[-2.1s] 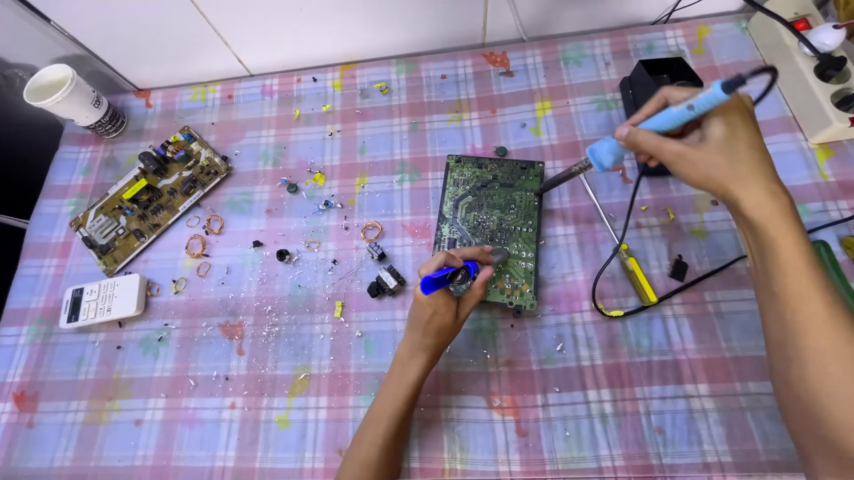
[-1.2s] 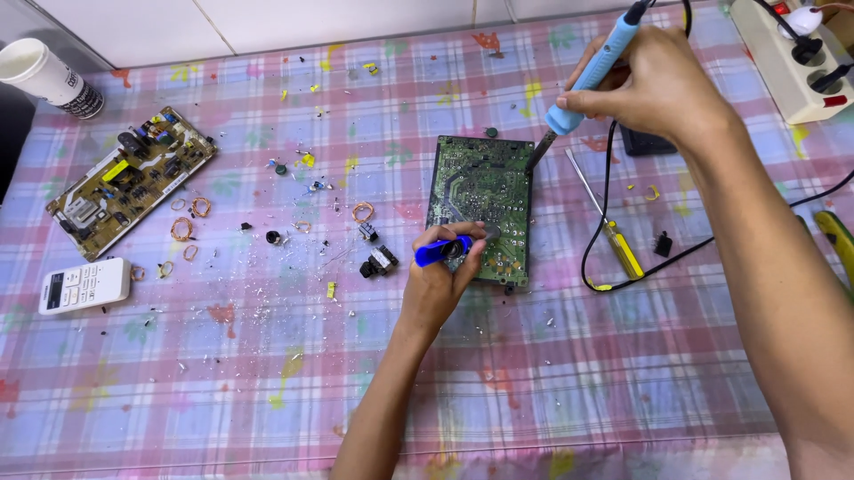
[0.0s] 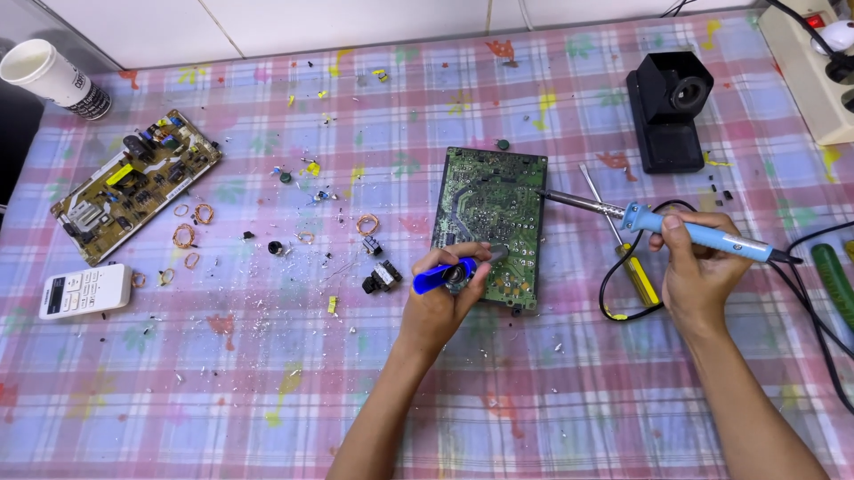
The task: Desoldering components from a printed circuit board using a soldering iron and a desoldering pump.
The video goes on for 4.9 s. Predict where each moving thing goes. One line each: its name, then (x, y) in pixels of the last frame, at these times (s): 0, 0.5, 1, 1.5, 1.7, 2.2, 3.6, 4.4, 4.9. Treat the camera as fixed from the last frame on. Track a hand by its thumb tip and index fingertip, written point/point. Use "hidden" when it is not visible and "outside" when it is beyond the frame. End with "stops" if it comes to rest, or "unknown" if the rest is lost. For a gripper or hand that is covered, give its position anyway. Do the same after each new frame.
light blue soldering iron: (662, 227) (640, 245) (644, 241) (656, 231) (653, 234) (622, 263) (619, 167) (589, 133) (652, 155)
blue and silver desoldering pump: (454, 273) (464, 279) (464, 279) (466, 279) (468, 282) (468, 282) (478, 288) (478, 287) (471, 283)
left hand: (484, 274)/(455, 266) (494, 275)/(464, 273) (495, 276)/(467, 272) (498, 278)/(468, 273) (499, 280)/(469, 280) (501, 281)/(474, 284) (510, 285)/(486, 288) (508, 285)/(484, 284) (500, 279)/(475, 279)
right hand: (669, 217)/(678, 221) (639, 236)/(648, 235) (652, 234)/(654, 236) (664, 220)/(670, 232) (662, 225)/(667, 229) (613, 271)/(627, 260) (600, 153)/(613, 170) (563, 145)/(577, 146) (642, 142)/(651, 144)

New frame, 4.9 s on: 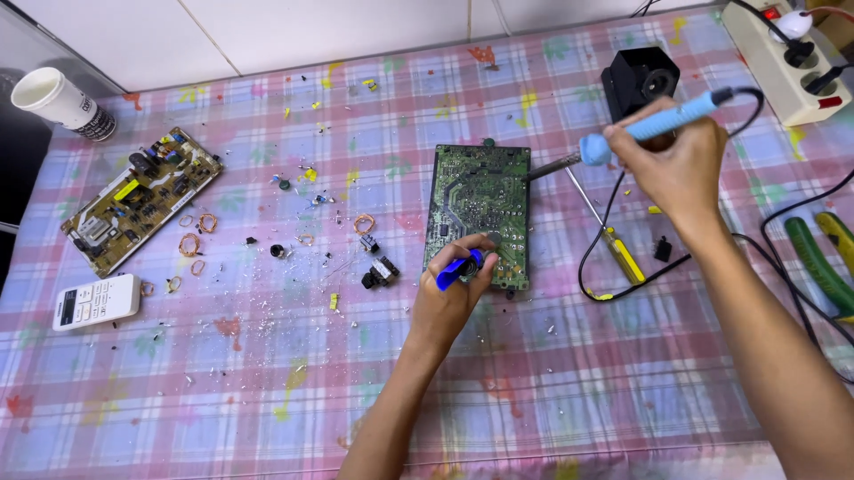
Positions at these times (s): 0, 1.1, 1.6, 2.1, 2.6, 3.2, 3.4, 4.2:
light blue soldering iron: (624, 137) (643, 193) (744, 154) (710, 125) (698, 133) stops
blue and silver desoldering pump: (464, 267) (459, 261) (497, 296) (501, 291) (492, 293) (376, 275) (353, 257) (372, 248)
circuit board with green underside and blue capacitor: (478, 215) (486, 209) (489, 214) (486, 213) (484, 211) (475, 222) (449, 221) (470, 220)
left hand: (492, 261)/(468, 263) (488, 255)/(465, 260) (517, 292)/(530, 290) (532, 279)/(533, 294) (525, 279)/(521, 286) (412, 240)/(390, 267) (366, 221)/(349, 223) (397, 231)/(379, 224)
right hand: (614, 126)/(622, 128) (645, 180)/(655, 190) (748, 147)/(766, 149) (705, 115)/(722, 114) (685, 176)/(718, 160) (599, 270)/(610, 265) (619, 263)/(637, 268) (630, 254)/(625, 235)

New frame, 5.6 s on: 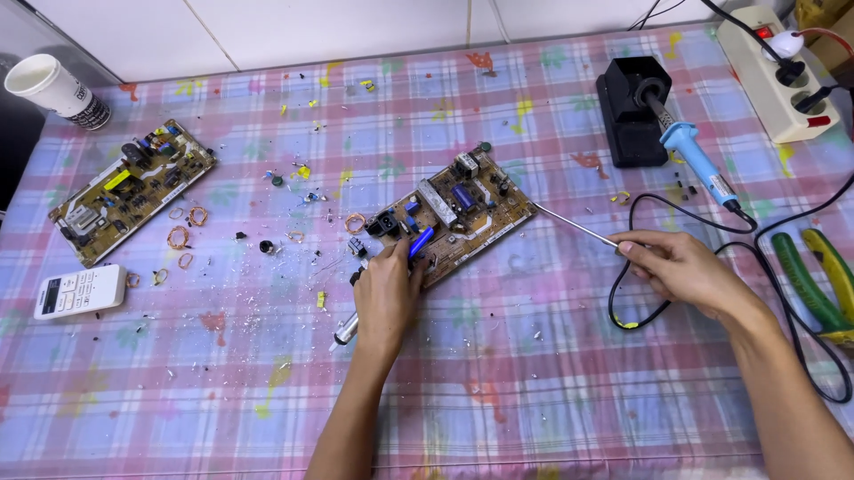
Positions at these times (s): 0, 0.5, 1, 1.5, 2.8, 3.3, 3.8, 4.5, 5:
blue and silver desoldering pump: (387, 284) (376, 241) (415, 279) (433, 293) (417, 281) (417, 282) (413, 282) (413, 278) (411, 275)
circuit board with green underside and blue capacitor: (451, 220) (433, 269) (425, 270) (424, 266) (420, 267) (419, 270) (414, 276) stops
yellow-handled screwdriver: (614, 243) (604, 299) (574, 279) (569, 272) (555, 278) (556, 274) (544, 275) (537, 279) (544, 252)
left hand: (423, 260)/(406, 261) (408, 234)/(382, 212) (430, 264)/(414, 267) (448, 308)/(434, 291) (419, 276)/(416, 273) (419, 274)/(416, 274) (416, 271)/(414, 265) (416, 264)/(416, 261) (410, 260)/(410, 257)
right hand: (624, 249)/(607, 242) (617, 317)/(600, 291) (592, 298)/(572, 269) (592, 297)/(568, 268) (575, 305)/(554, 276) (612, 284)/(558, 268) (563, 285)/(542, 273) (547, 290)/(528, 276) (575, 256)/(550, 251)

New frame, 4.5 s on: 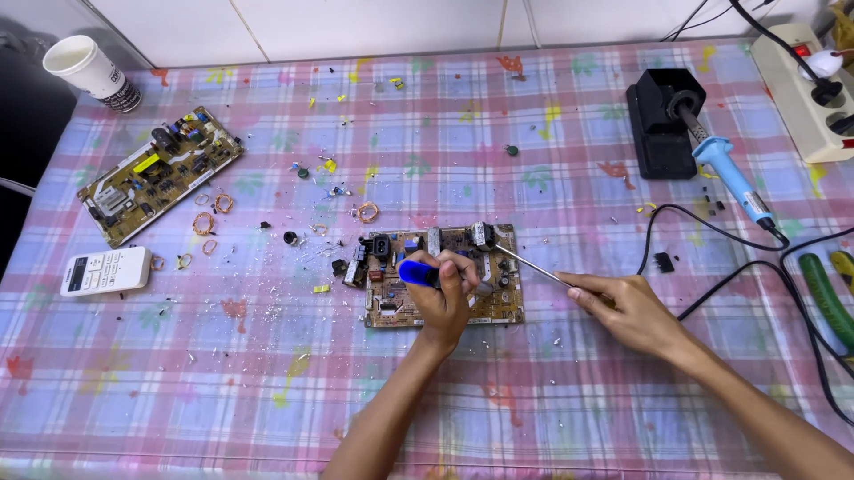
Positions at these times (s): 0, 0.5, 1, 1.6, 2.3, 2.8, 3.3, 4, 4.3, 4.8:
blue and silver desoldering pump: (442, 277) (439, 274) (439, 274) (441, 278) (437, 284) (437, 276) (429, 270) stops
yellow-handled screwdriver: (567, 285) (573, 257) (565, 253) (566, 274) (584, 288) (581, 273) (582, 269) (577, 268) (573, 263) (572, 262)
left hand: (446, 264)/(445, 260) (440, 259)/(439, 256) (443, 259)/(444, 265) (447, 264)/(445, 267) (457, 266)/(457, 285) (456, 257)/(449, 259) (446, 250)/(443, 256) (457, 250)/(450, 258) (454, 249)/(447, 257) (449, 247)/(444, 255)
right hand: (572, 297)/(552, 281) (601, 264)/(576, 257) (585, 267)/(553, 242) (571, 289)/(548, 263) (612, 301)/(575, 272) (591, 289)/(570, 269) (593, 276)/(598, 279) (573, 270)/(595, 290) (571, 271)/(588, 277) (570, 263)/(591, 287)

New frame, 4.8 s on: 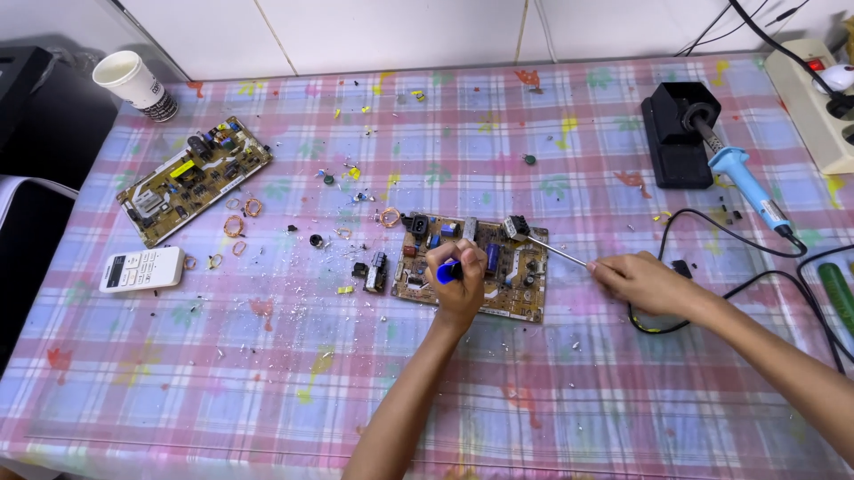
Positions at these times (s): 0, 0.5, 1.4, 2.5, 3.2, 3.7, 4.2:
yellow-handled screwdriver: (591, 268) (589, 260) (592, 252) (583, 277) (563, 255) (552, 247) (579, 265)
right hand: (589, 268)/(610, 293) (585, 268)/(602, 267) (593, 253)/(623, 276) (593, 289)/(594, 290) (575, 255)/(575, 274) (554, 250)/(559, 268) (580, 271)/(581, 270)

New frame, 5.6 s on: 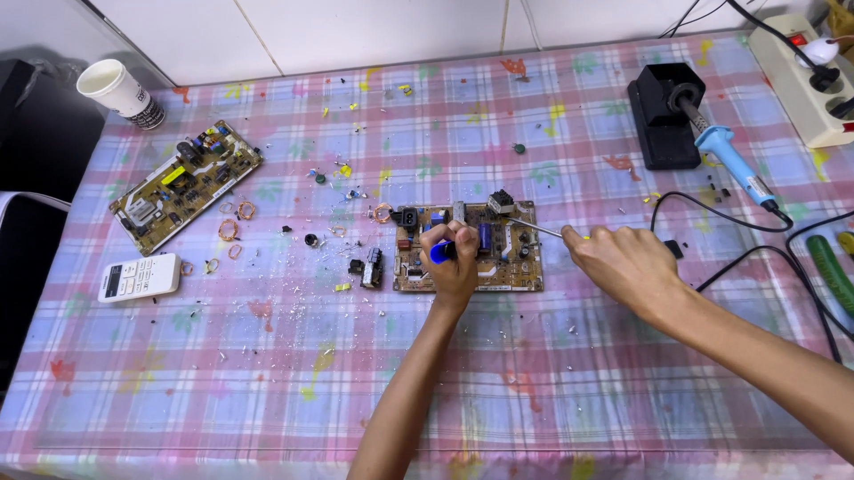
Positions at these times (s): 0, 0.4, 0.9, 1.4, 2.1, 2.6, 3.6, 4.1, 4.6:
light blue soldering iron: (722, 149) (722, 149) (722, 149) (722, 149) (722, 149) (722, 149) (730, 203) (630, 225) (603, 243)
blue and silver desoldering pump: (447, 251) (446, 250) (447, 250) (447, 249) (447, 249) (451, 252) (446, 229) stops
yellow-handled screwdriver: (571, 239) (569, 244) (570, 244) (572, 243) (571, 245) (596, 229) stops
left hand: (463, 229)/(458, 237) (465, 229)/(458, 237) (464, 229)/(457, 236) (464, 228)/(457, 237) (464, 228)/(459, 236) (469, 230)/(462, 246) (480, 228)/(457, 217) (480, 230)/(449, 217) (480, 230)/(449, 217)
right hand: (591, 248)/(574, 237) (573, 256)/(572, 247) (576, 253)/(572, 243) (575, 254)/(572, 243) (570, 251)/(572, 250) (619, 249)/(624, 221) (762, 211)/(769, 208) (666, 218)/(664, 219) (619, 251)/(624, 241)

